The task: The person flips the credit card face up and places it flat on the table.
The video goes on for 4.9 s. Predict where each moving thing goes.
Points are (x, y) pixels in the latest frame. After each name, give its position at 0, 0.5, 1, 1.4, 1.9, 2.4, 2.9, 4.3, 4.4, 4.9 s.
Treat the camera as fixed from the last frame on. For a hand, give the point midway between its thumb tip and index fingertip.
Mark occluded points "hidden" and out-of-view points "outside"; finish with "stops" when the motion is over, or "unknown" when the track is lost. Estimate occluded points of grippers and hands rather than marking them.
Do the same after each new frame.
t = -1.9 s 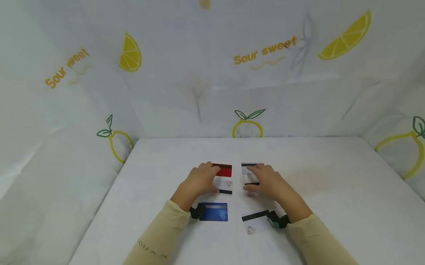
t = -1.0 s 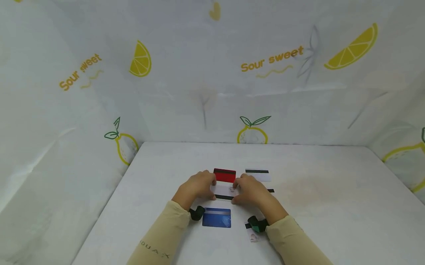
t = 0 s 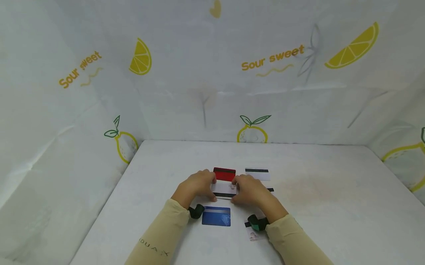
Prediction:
pale pink floral card: (224, 189) (228, 186) (230, 186) (233, 186) (233, 186) (230, 178) (231, 176) (230, 184) (229, 188) (225, 191)
left hand: (220, 193) (221, 191) (227, 191) (231, 191) (232, 191) (234, 189) (230, 185) (227, 191) (226, 193) (222, 194)
right hand: (236, 195) (240, 191) (237, 190) (233, 190) (233, 190) (233, 178) (240, 174) (240, 185) (239, 190) (236, 196)

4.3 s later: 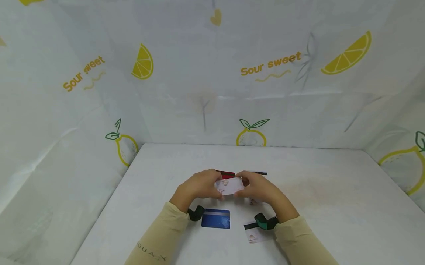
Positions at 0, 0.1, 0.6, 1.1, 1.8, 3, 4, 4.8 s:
pale pink floral card: (229, 186) (228, 190) (225, 192) (224, 195) (222, 196) (226, 197) stops
blue VIP card: (216, 219) (216, 219) (216, 219) (216, 219) (216, 219) (218, 218) (221, 211) (227, 205)
left hand: (227, 193) (226, 195) (221, 196) (221, 197) (217, 196) (211, 220) (216, 215) (224, 208)
right hand: (239, 187) (238, 192) (235, 198) (235, 200) (233, 204) (231, 222) (233, 214) (227, 208)

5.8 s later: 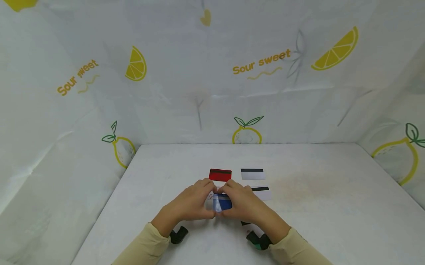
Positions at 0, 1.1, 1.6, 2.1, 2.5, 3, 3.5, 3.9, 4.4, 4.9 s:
blue VIP card: (222, 202) (218, 195) (218, 195) (219, 188) (217, 186) (216, 194) (217, 211) stops
left hand: (221, 205) (224, 205) (224, 206) (217, 198) (210, 189) (210, 197) (212, 215) stops
right hand: (222, 205) (221, 194) (221, 192) (225, 184) (228, 184) (227, 195) (230, 216) stops

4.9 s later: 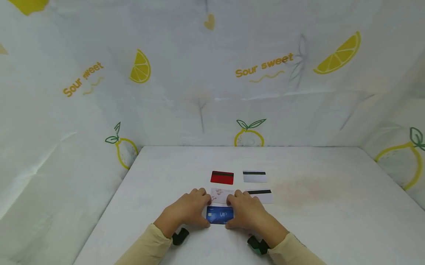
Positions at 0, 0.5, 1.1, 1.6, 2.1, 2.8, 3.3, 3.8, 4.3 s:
pale pink floral card: (257, 231) (257, 231) (262, 231) (266, 233) (270, 225) (267, 221) (267, 223) (269, 220) (270, 219)
left hand: (214, 218) (214, 216) (235, 217) (255, 224) (261, 224) (260, 219) stops
right hand: (232, 219) (241, 220) (258, 224) (279, 232) (284, 227) (280, 227) (280, 228) (281, 222) (281, 221)

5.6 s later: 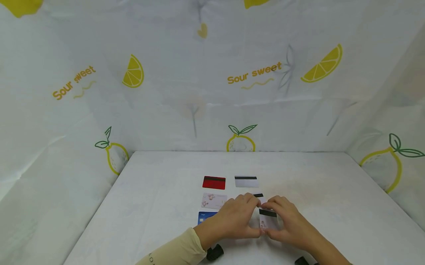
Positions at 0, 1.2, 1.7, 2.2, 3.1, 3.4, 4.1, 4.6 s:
pale pink floral card: (268, 222) (264, 212) (260, 208) (262, 209) (262, 217) stops
left hand: (268, 220) (262, 216) (255, 206) (263, 210) (261, 217) (259, 219) stops
right hand: (267, 221) (273, 213) (275, 211) (274, 211) (271, 222) (270, 224) (270, 228) (271, 228)

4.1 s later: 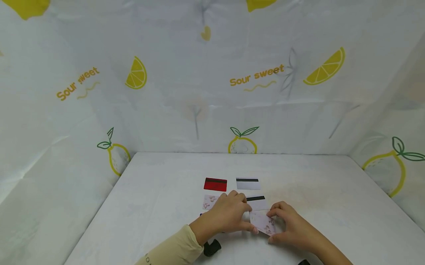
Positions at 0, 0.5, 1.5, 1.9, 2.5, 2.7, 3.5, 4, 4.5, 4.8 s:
left hand: (260, 224) (260, 224) (254, 231) (252, 229) (246, 215) (242, 210) (247, 208) (248, 207) stops
right hand: (272, 231) (272, 231) (269, 231) (268, 230) (268, 229) (268, 229) (269, 203) stops

